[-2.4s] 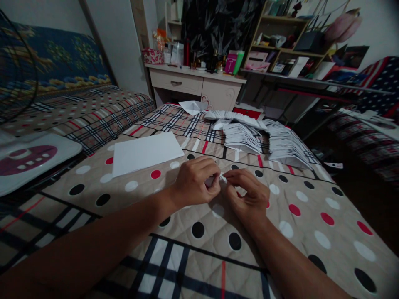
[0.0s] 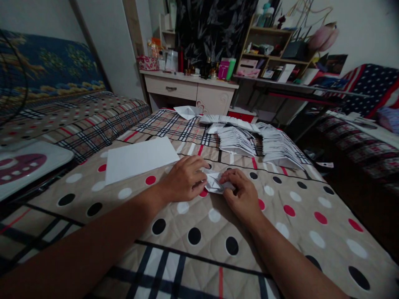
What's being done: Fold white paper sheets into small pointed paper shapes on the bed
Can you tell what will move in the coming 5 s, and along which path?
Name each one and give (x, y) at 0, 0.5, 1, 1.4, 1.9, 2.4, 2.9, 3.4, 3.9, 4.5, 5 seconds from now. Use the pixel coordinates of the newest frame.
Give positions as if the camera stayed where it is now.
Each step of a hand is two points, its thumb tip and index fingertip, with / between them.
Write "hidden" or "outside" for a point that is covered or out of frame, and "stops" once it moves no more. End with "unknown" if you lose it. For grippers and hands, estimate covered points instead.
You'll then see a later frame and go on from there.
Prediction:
small folded white paper shape: (214, 183) (211, 182) (215, 180) (214, 181) (217, 182) (212, 179) (208, 179) (207, 186) (204, 184) (209, 181) (212, 183)
left hand: (206, 182)/(206, 181) (211, 194)/(210, 181) (213, 194)/(218, 188) (213, 197)/(213, 191) (211, 186)/(208, 184) (210, 184)/(204, 182) (211, 189)/(214, 165) (208, 195)/(209, 183) (202, 196)/(208, 184) (209, 185)/(210, 184) (211, 184)/(212, 185)
right hand: (228, 189)/(220, 184) (218, 188)/(213, 183) (219, 185)/(216, 183) (219, 186)/(218, 181) (223, 184)/(221, 172) (216, 185)/(220, 185) (215, 188)/(221, 195) (215, 189)/(214, 196) (213, 188)/(209, 191) (213, 185)/(218, 185) (213, 185)/(220, 191)

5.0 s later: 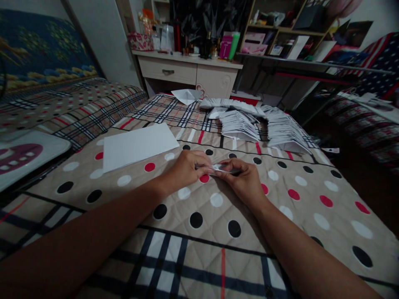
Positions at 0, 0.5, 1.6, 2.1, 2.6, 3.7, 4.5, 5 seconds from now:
left hand: (212, 170)/(214, 171) (206, 174)/(201, 175) (211, 171)/(210, 173) (206, 158)/(211, 154) (203, 145)/(207, 151) (209, 172)/(209, 169) (216, 172)/(214, 170) (208, 168)/(207, 170)
right hand: (214, 171)/(222, 176) (217, 175)/(220, 174) (219, 172)/(219, 173) (216, 172)/(216, 174) (219, 163)/(219, 165) (219, 169)/(217, 166) (214, 171)/(216, 173) (220, 169)/(221, 170)

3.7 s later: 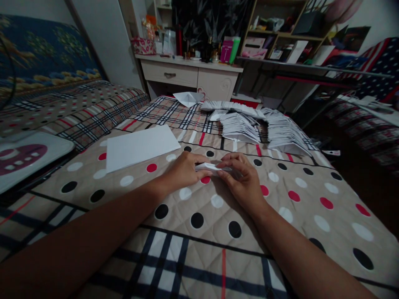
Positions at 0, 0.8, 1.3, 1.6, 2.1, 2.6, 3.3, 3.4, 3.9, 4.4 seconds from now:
small folded white paper shape: (209, 167) (213, 172) (215, 170) (215, 173) (213, 175) (214, 172) (220, 162) (219, 161) (212, 172) (209, 171)
left hand: (210, 173)/(210, 170) (217, 173)/(215, 171) (209, 169)/(208, 171) (212, 169)/(208, 169) (211, 169)/(209, 173) (209, 164)/(201, 170) (201, 158)/(202, 159) (198, 156)/(202, 156) (194, 156)/(205, 155) (193, 157)/(205, 155)
right hand: (220, 170)/(218, 167) (215, 172)/(216, 174) (221, 170)/(222, 172) (221, 170)/(226, 170) (220, 170)/(220, 173) (225, 168)/(224, 171) (241, 156)/(233, 159) (240, 156)/(230, 159) (220, 169)/(221, 163) (214, 180)/(214, 169)

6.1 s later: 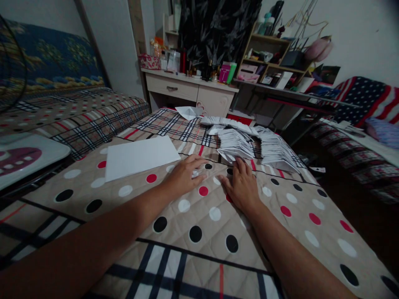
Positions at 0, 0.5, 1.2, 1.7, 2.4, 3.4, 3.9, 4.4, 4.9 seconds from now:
small folded white paper shape: (232, 159) (236, 151) stops
left hand: (205, 176)/(210, 162) (201, 177)/(209, 167) (171, 165)/(170, 150) (173, 161)/(169, 157) (163, 148)/(152, 131) (156, 141)/(161, 134) (163, 144)/(164, 138) (170, 167)/(173, 153) (166, 163)/(170, 155)
right hand: (221, 174)/(234, 161) (222, 161)/(236, 157) (224, 168)/(224, 167) stops

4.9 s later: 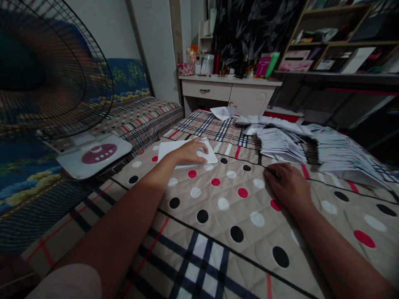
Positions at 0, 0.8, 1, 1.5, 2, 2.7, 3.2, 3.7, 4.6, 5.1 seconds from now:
white paper sheet: (186, 152) (185, 152) (185, 153) (185, 152) (202, 151) (258, 163) (243, 172) (262, 211) (262, 193) (259, 192)
left hand: (203, 162)/(207, 154) (211, 160)/(209, 159) (210, 160)/(209, 159) (210, 159)/(208, 161) (216, 143)/(216, 144) (241, 177)/(246, 156) (217, 163)/(226, 157) (235, 187)/(249, 193) (242, 191)/(231, 192) (240, 191)/(239, 182)
right hand: (268, 172)/(265, 170) (268, 171)/(265, 170) (268, 172)/(265, 170) (268, 172)/(265, 169) (268, 171)/(265, 169) (276, 170)/(275, 166) (265, 192)/(256, 190) (297, 253)/(277, 236) (278, 198)/(284, 198) (277, 193)/(285, 192)

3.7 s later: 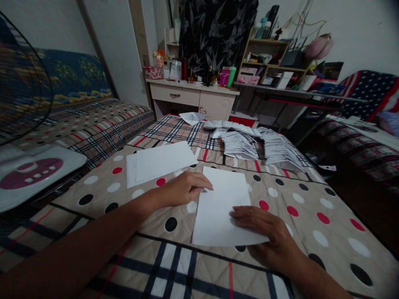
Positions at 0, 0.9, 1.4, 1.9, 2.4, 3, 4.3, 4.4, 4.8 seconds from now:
white paper sheet: (224, 206) (226, 189) (224, 189) (225, 186) (226, 182) (223, 180) (223, 183) stops
left hand: (202, 188)/(214, 192) (209, 191)/(200, 194) (209, 191)/(208, 182) (210, 183)/(204, 183) (208, 177)/(207, 182) (205, 171)/(204, 173) stops
right hand: (250, 236)/(235, 225) (238, 192)/(243, 191) (238, 188)/(243, 185) unknown

